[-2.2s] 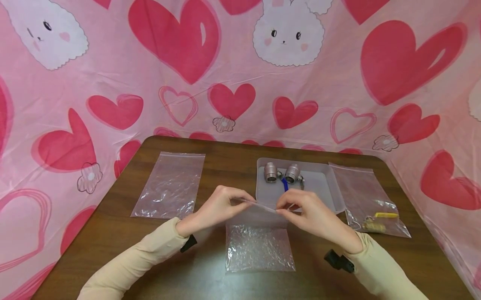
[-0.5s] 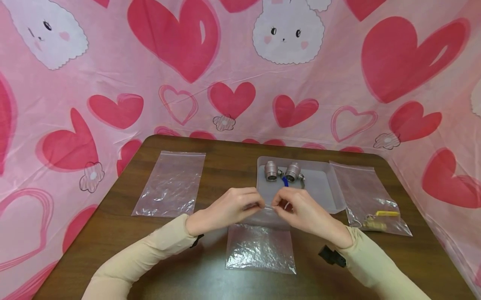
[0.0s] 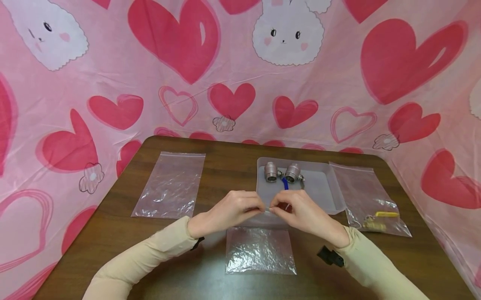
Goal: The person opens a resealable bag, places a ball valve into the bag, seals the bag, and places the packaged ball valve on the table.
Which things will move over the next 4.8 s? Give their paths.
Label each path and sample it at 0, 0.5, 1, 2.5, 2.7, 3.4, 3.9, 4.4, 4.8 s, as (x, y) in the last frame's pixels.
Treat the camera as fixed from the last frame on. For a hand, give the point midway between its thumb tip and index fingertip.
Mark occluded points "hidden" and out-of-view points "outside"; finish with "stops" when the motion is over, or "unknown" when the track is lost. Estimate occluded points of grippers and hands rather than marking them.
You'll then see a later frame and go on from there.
left hand: (264, 214) (265, 218) (265, 214) (258, 212) (258, 216) (257, 218) (255, 216) (253, 212) (249, 210)
right hand: (270, 212) (273, 211) (272, 214) (275, 217) (275, 218) (277, 219) (280, 213) (281, 212) (285, 213)

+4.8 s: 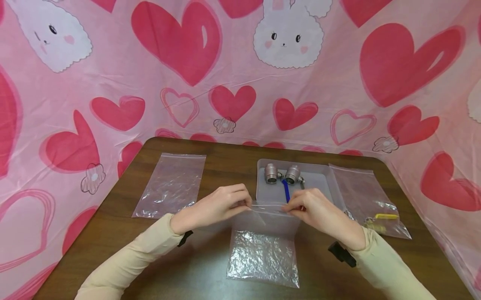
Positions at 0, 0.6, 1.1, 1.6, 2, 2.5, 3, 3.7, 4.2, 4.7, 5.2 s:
clear resealable plastic bag: (264, 242) (261, 235) (257, 233) (260, 234) (257, 230) (262, 231) stops
right hand: (285, 214) (288, 212) (291, 210) (289, 212) (284, 212) (286, 211) (281, 209) (286, 198) (303, 177) (308, 174) (304, 177)

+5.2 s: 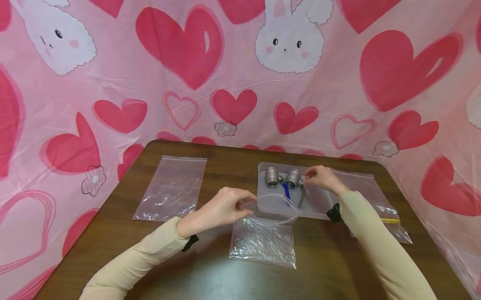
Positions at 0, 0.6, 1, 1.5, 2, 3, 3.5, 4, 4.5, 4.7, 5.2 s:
steel ball valve with gray handle: (294, 178) (294, 177) (293, 177) (293, 177) (293, 176) (294, 172) (292, 168) (292, 159) (283, 163) (276, 173) (269, 193)
right hand: (305, 180) (303, 184) (302, 187) (302, 186) (299, 185) (303, 177) (301, 173) (304, 165) (299, 169) (291, 180) (282, 198)

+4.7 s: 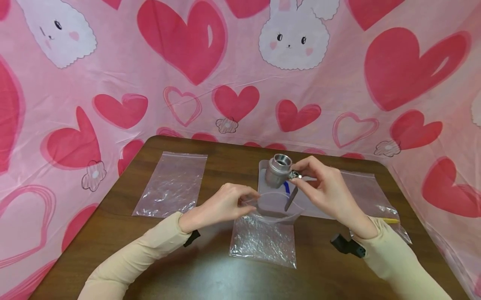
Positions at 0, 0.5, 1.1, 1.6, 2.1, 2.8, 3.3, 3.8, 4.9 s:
clear resealable plastic bag: (265, 231) (264, 231) (271, 237) (275, 236) (277, 238) (279, 240) (279, 239) (280, 238) (273, 222)
steel ball valve with gray handle: (280, 172) (271, 192) (270, 204) (266, 210) (264, 219) (261, 237) (262, 240) (262, 240) (258, 235)
left hand: (258, 206) (258, 204) (258, 203) (259, 203) (260, 201) (260, 207) (261, 207) (262, 212) (248, 192)
right hand: (294, 178) (285, 197) (283, 205) (277, 209) (274, 217) (265, 228) (274, 216) (295, 219) (308, 207)

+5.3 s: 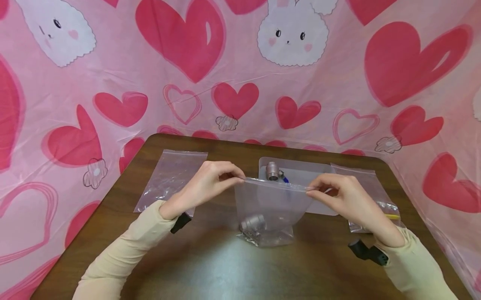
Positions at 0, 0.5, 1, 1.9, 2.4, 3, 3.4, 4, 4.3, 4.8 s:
left hand: (244, 183) (243, 180) (243, 178) (252, 179) (253, 176) (261, 183) (266, 187) (269, 189) (270, 191) (261, 189)
right hand: (309, 197) (314, 190) (312, 190) (304, 188) (297, 186) (288, 188) (285, 189) (278, 191) (276, 192) (287, 193)

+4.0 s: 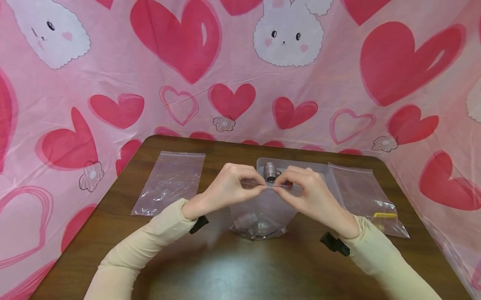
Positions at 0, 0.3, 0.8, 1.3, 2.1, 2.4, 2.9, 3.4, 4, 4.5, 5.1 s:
clear resealable plastic bag: (262, 210) (262, 210) (262, 209) (264, 205) (266, 204) (265, 205) (263, 209) (266, 208) (263, 209) (256, 205) (237, 194)
steel ball valve with gray handle: (247, 223) (246, 222) (247, 223) (247, 222) (248, 222) (247, 221) (247, 222) (246, 222) (243, 223) (238, 223) (226, 223)
left hand: (266, 190) (267, 191) (258, 190) (250, 182) (244, 178) (245, 178) (246, 180) (247, 181) (241, 181) (230, 177) (210, 156)
right hand: (275, 192) (273, 192) (284, 194) (296, 191) (306, 191) (307, 192) (294, 215) (286, 222) (281, 235) (272, 232) (259, 227)

